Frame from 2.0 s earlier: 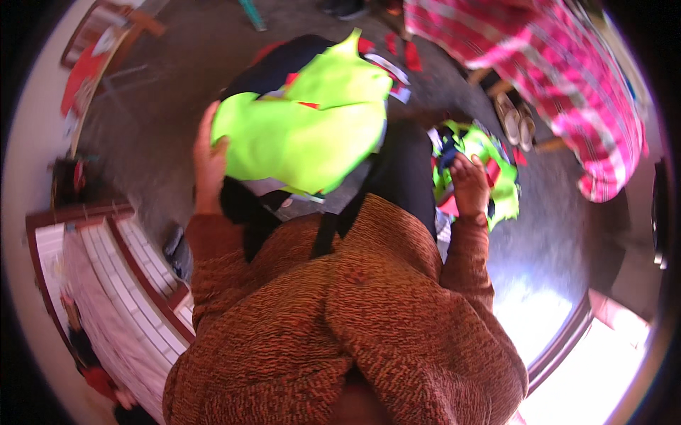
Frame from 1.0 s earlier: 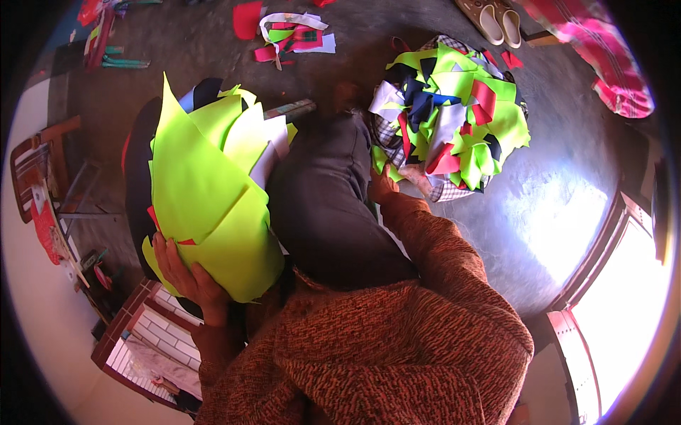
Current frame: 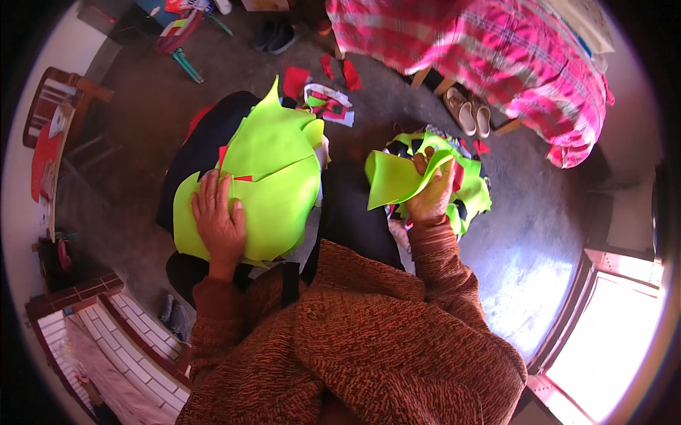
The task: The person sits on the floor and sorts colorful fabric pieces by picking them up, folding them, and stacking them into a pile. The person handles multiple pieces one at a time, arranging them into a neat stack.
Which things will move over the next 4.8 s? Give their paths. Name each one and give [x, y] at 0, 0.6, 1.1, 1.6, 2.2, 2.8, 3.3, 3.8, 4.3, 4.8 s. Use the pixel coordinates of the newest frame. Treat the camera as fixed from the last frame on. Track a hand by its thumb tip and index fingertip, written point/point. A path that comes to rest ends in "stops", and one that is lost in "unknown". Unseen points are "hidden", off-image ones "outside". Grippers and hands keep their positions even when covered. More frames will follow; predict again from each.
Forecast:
small neon green fabric piece: [400, 177] [357, 197] [349, 201] [342, 200] [301, 169] [268, 134] [285, 135] stops
left hand: [236, 203]/[227, 176] [343, 246]/[319, 213] [342, 230]/[318, 213] [319, 217]/[308, 212] [275, 152]/[273, 164] [230, 135]/[220, 132] [286, 152]/[273, 124] [279, 156]/[271, 124] [278, 159]/[272, 127] [283, 161]/[273, 130]
right hand: [451, 159]/[427, 149] [372, 159]/[330, 168] [359, 163]/[317, 171] [350, 165]/[310, 172] [370, 158]/[326, 152] [368, 160]/[327, 153] [371, 162]/[330, 156] [416, 182]/[407, 176] [400, 207]/[414, 196] [374, 182]/[388, 161]

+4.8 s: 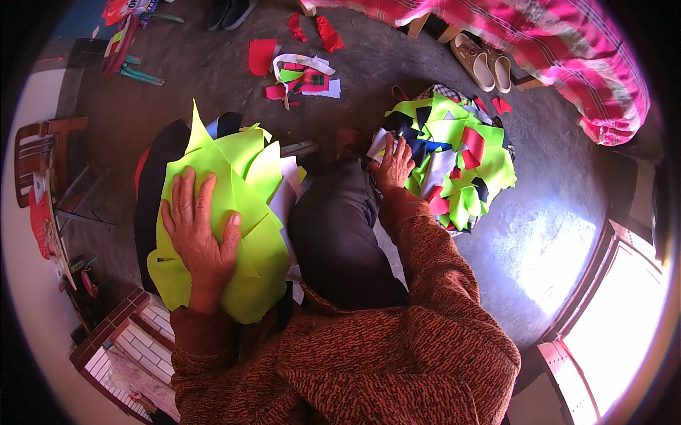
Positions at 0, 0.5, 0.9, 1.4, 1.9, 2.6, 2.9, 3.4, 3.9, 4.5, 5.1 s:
white fabric scrap: [380, 146] [426, 163] [440, 160] hidden hidden hidden hidden hidden hidden hidden hidden
large neon green fabric piece: [447, 122] [447, 122] [447, 122] [452, 117] [469, 160] [479, 160] [480, 161] [490, 164] [554, 174] [614, 209] [518, 346]
bunch of red and gray fabric scraps: hidden hidden hidden hidden hidden hidden hidden [464, 181] [538, 164] [581, 198] [436, 364]
left hand: [235, 216]/[211, 178] [234, 216]/[209, 178] [233, 217]/[207, 178] [236, 219]/[207, 183] [234, 217]/[208, 178] [232, 218]/[206, 180] [232, 218]/[207, 179] [234, 206]/[211, 174] [237, 192]/[211, 162] [235, 187]/[210, 160] [273, 269]/[241, 239]
right hand: [375, 164]/[390, 137] [435, 173]/[436, 165] [433, 160]/[447, 151] [431, 126]/[443, 129] [470, 180]/[467, 178] [475, 167]/[474, 168] [455, 162]/[462, 165] [499, 175]/[499, 166] [576, 183]/[581, 173] [645, 232]/[642, 209] [567, 366]/[567, 286]

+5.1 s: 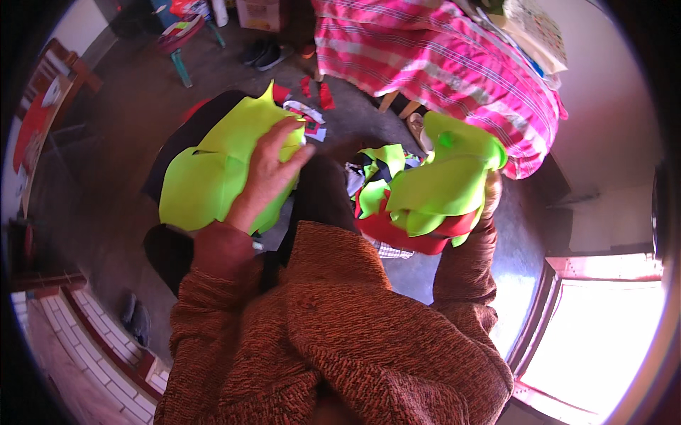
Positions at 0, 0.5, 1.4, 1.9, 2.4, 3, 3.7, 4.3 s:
large neon green fabric piece: [452, 175] [317, 196] [313, 198] [253, 174] [213, 164] [221, 169] stops
bunch of red and gray fabric scraps: [410, 232] [315, 245] [302, 252] [316, 249] [335, 240] [329, 248] [331, 251] [340, 239]
left hand: [310, 150]/[302, 126] [315, 203]/[306, 171] [257, 172]/[270, 170] [180, 139]/[200, 135] [137, 125]/[147, 123] [158, 144]/[144, 138] [291, 202]/[283, 191] [242, 178]/[242, 180]
right hand: [486, 168]/[459, 139] [316, 205]/[308, 189] [298, 234]/[304, 205] [316, 238]/[311, 202] [334, 220]/[328, 191] [319, 226]/[309, 203] [318, 222]/[312, 201] [335, 214]/[330, 196]

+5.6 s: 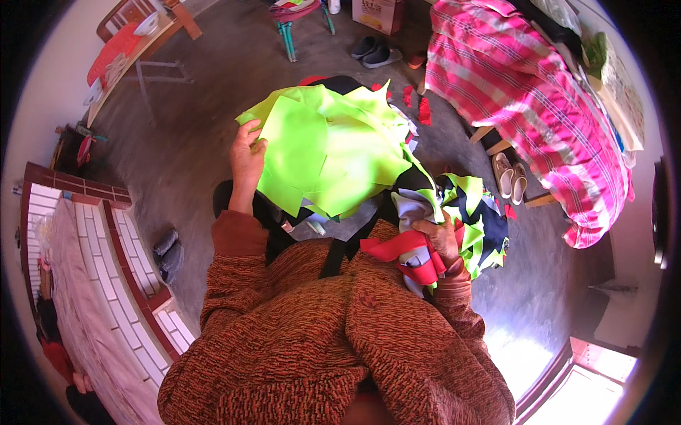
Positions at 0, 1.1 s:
left hand: [266, 141]/[259, 123] [404, 149]/[401, 149]

